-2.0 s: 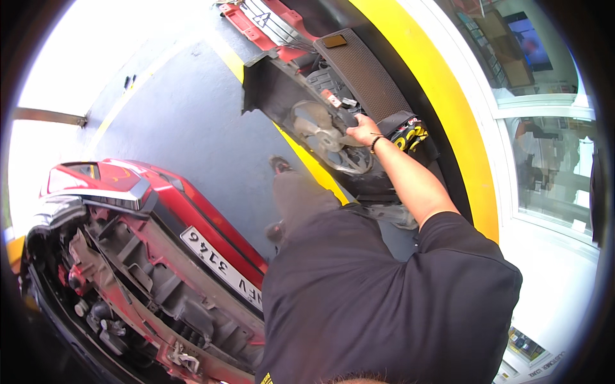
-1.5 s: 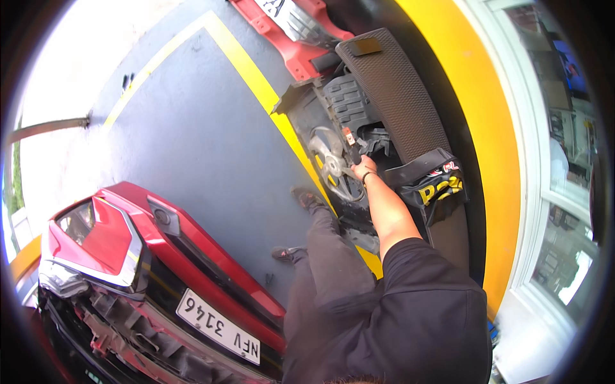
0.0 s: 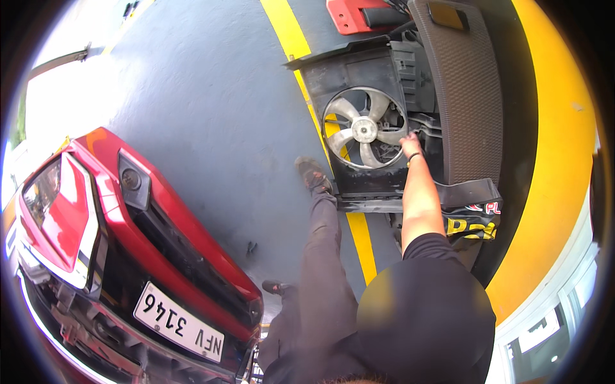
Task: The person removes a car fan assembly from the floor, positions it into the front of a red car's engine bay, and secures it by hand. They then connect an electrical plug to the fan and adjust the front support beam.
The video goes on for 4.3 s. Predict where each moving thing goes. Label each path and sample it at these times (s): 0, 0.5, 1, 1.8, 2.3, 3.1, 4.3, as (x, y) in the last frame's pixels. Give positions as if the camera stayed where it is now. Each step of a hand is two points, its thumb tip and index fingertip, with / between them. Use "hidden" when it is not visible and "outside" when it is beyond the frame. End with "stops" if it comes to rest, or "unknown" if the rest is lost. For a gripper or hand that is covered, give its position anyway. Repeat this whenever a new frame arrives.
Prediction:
black radiator fan assembly: (362, 127) (326, 141) (326, 141) hidden hidden hidden hidden
red metal front support beam: (85, 342) (85, 342) (149, 341) (173, 350) (158, 363) (153, 367) (153, 372)
left hand: (149, 375)/(139, 379) (176, 381)/(166, 383) outside (165, 376)/(157, 370) (160, 377)/(155, 371) (160, 378)/(154, 375) (163, 381)/(154, 377)
right hand: (399, 138)/(408, 131) (319, 224)/(319, 211) outside/(123, 383) (153, 382)/(143, 378) outside outside outside

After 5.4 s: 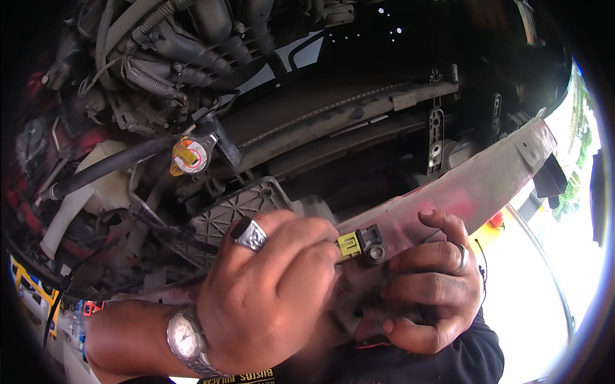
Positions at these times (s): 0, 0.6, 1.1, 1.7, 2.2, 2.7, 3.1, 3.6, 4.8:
red metal front support beam: (389, 245) (385, 248) (382, 249) (380, 250) (374, 253) (376, 254) (378, 255) (377, 252) (365, 278)
yellow electrical plug: (348, 245) (344, 245) (340, 249) (338, 250) (338, 248) (336, 246) (339, 249) (338, 246) (336, 228)
left hand: (318, 268)/(328, 256) (318, 263)/(314, 252) (313, 265)/(307, 256) (314, 264)/(335, 226) (311, 272)/(320, 251) (315, 265)/(313, 256) (319, 263)/(321, 245) (315, 266)/(323, 233) (316, 251)/(315, 234)
right hand: (360, 321)/(388, 327) (365, 315)/(397, 319) (370, 307)/(394, 323) (377, 305)/(393, 323) (377, 306)/(393, 320) (379, 305)/(392, 318) (378, 304)/(392, 321) (381, 301)/(390, 323) (376, 241)/(371, 204)

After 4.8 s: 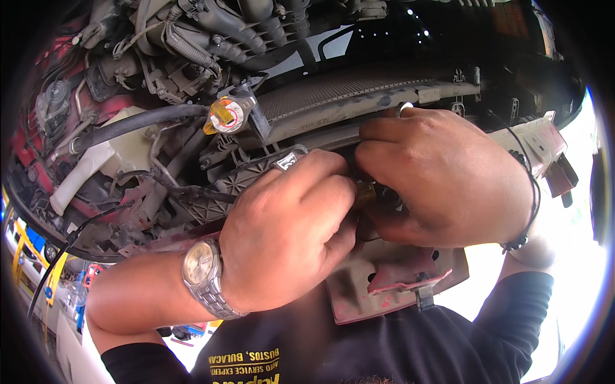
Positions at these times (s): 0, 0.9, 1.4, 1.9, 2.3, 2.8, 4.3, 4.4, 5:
red metal front support beam: (384, 252) (382, 252) (379, 251) (379, 255) (380, 250) (387, 248) (387, 238) (387, 237) (392, 233)
yellow electrical plug: (363, 194) (361, 200) (361, 203) (367, 208) (360, 208) (356, 208) (370, 207) stops
left hand: (341, 218)/(344, 198) (337, 226)/(338, 198) (337, 231)/(337, 207) (338, 233)/(347, 211) (338, 233)/(347, 197) (330, 235)/(347, 201) (338, 234)/(348, 205) (339, 235)/(349, 207) (339, 240)/(351, 214)
right hand: (397, 216)/(396, 179) (382, 222)/(373, 183) (387, 219)/(381, 186) (386, 229)/(371, 194) (389, 229)/(378, 178) (393, 223)/(394, 167) (405, 235)/(405, 182) (405, 237)/(405, 184) (410, 241)/(429, 177)

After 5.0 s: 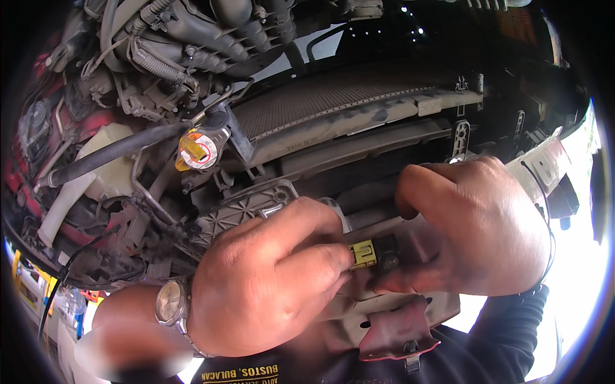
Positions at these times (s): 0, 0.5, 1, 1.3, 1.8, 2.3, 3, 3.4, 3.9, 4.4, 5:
red metal front support beam: (384, 274) (387, 282) (385, 280) (374, 289) (372, 286) (369, 283) (371, 296) (368, 291) stops
yellow electrical plug: (362, 253) (362, 264) (365, 260) (360, 252) (363, 236) (353, 235) (348, 244) (347, 241) (346, 245) (350, 244) (345, 250)
left hand: (328, 282)/(340, 262) (333, 283)/(339, 258) (325, 289)/(340, 268) (321, 286)/(330, 249) (325, 261)/(339, 240) (323, 258)/(325, 238) (321, 266)/(309, 249) (320, 265)/(311, 246) (328, 272)/(334, 226) (328, 269)/(323, 222) (315, 274)/(321, 236)
right hand: (404, 280)/(428, 215) (397, 294)/(431, 226) (398, 289)/(423, 225) (393, 275)/(385, 229) (399, 260)/(387, 218) (395, 256)/(390, 215) (378, 261)/(375, 227) (377, 255)/(373, 213) (383, 260)/(373, 224) (381, 260)/(367, 224) (386, 278)/(382, 225)

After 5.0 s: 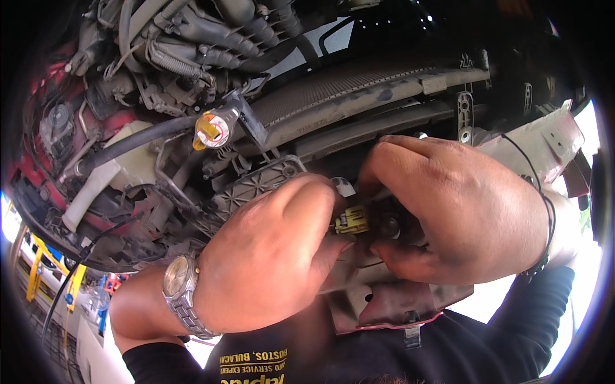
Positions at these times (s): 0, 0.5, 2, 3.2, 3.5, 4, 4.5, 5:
red metal front support beam: (375, 261) (378, 241) (387, 245) (396, 245) (397, 248) (391, 247) (387, 248) (392, 245)
yellow electrical plug: (352, 221) (342, 216) (359, 220) (368, 228) (366, 224) (356, 226) (354, 230) (367, 223)
left hand: (323, 246)/(327, 205) (324, 240)/(325, 202) (335, 249)/(337, 199) (330, 250)/(339, 233) (338, 249)/(341, 229) (335, 247)/(335, 226) (352, 263)/(346, 209) (356, 252)/(343, 204)
right hand: (393, 248)/(385, 193) (399, 243)/(419, 160) (408, 255)/(441, 180) (403, 272)/(443, 188) (404, 266)/(444, 185) (409, 260)/(439, 181) (403, 263)/(438, 186) (407, 268)/(441, 177)

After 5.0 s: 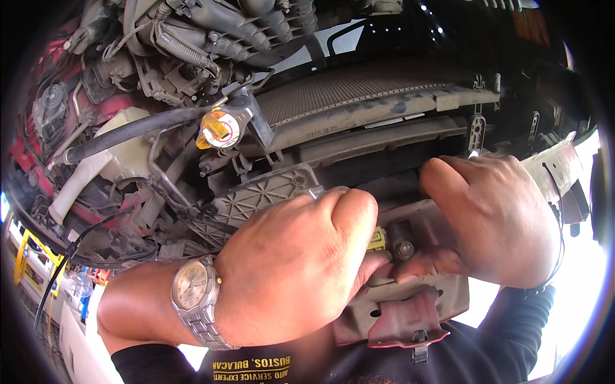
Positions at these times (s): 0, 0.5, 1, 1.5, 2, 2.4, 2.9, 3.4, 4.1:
red metal front support beam: (399, 261) (395, 258) (392, 257) (381, 273) (377, 277) (377, 279) (376, 278) (376, 280) (375, 275)
yellow electrical plug: (377, 239) (374, 236) (366, 233) (366, 226) (366, 235) (366, 235) (366, 234) (365, 231) (365, 228)
left hand: (363, 266)/(355, 219) (336, 268)/(342, 234) (332, 246)/(349, 231) (339, 253)/(345, 228) (333, 262)/(349, 237) (330, 261)/(352, 240) (327, 257)/(344, 231) (333, 250)/(352, 232) (331, 254)/(347, 230)
right hand: (410, 284)/(451, 199) (411, 277)/(452, 194) (408, 267)/(441, 192) (388, 248)/(380, 212) (387, 255)/(376, 220) (389, 254)/(379, 220) (387, 253)/(379, 219) (385, 249)/(376, 216) (405, 254)/(390, 212)

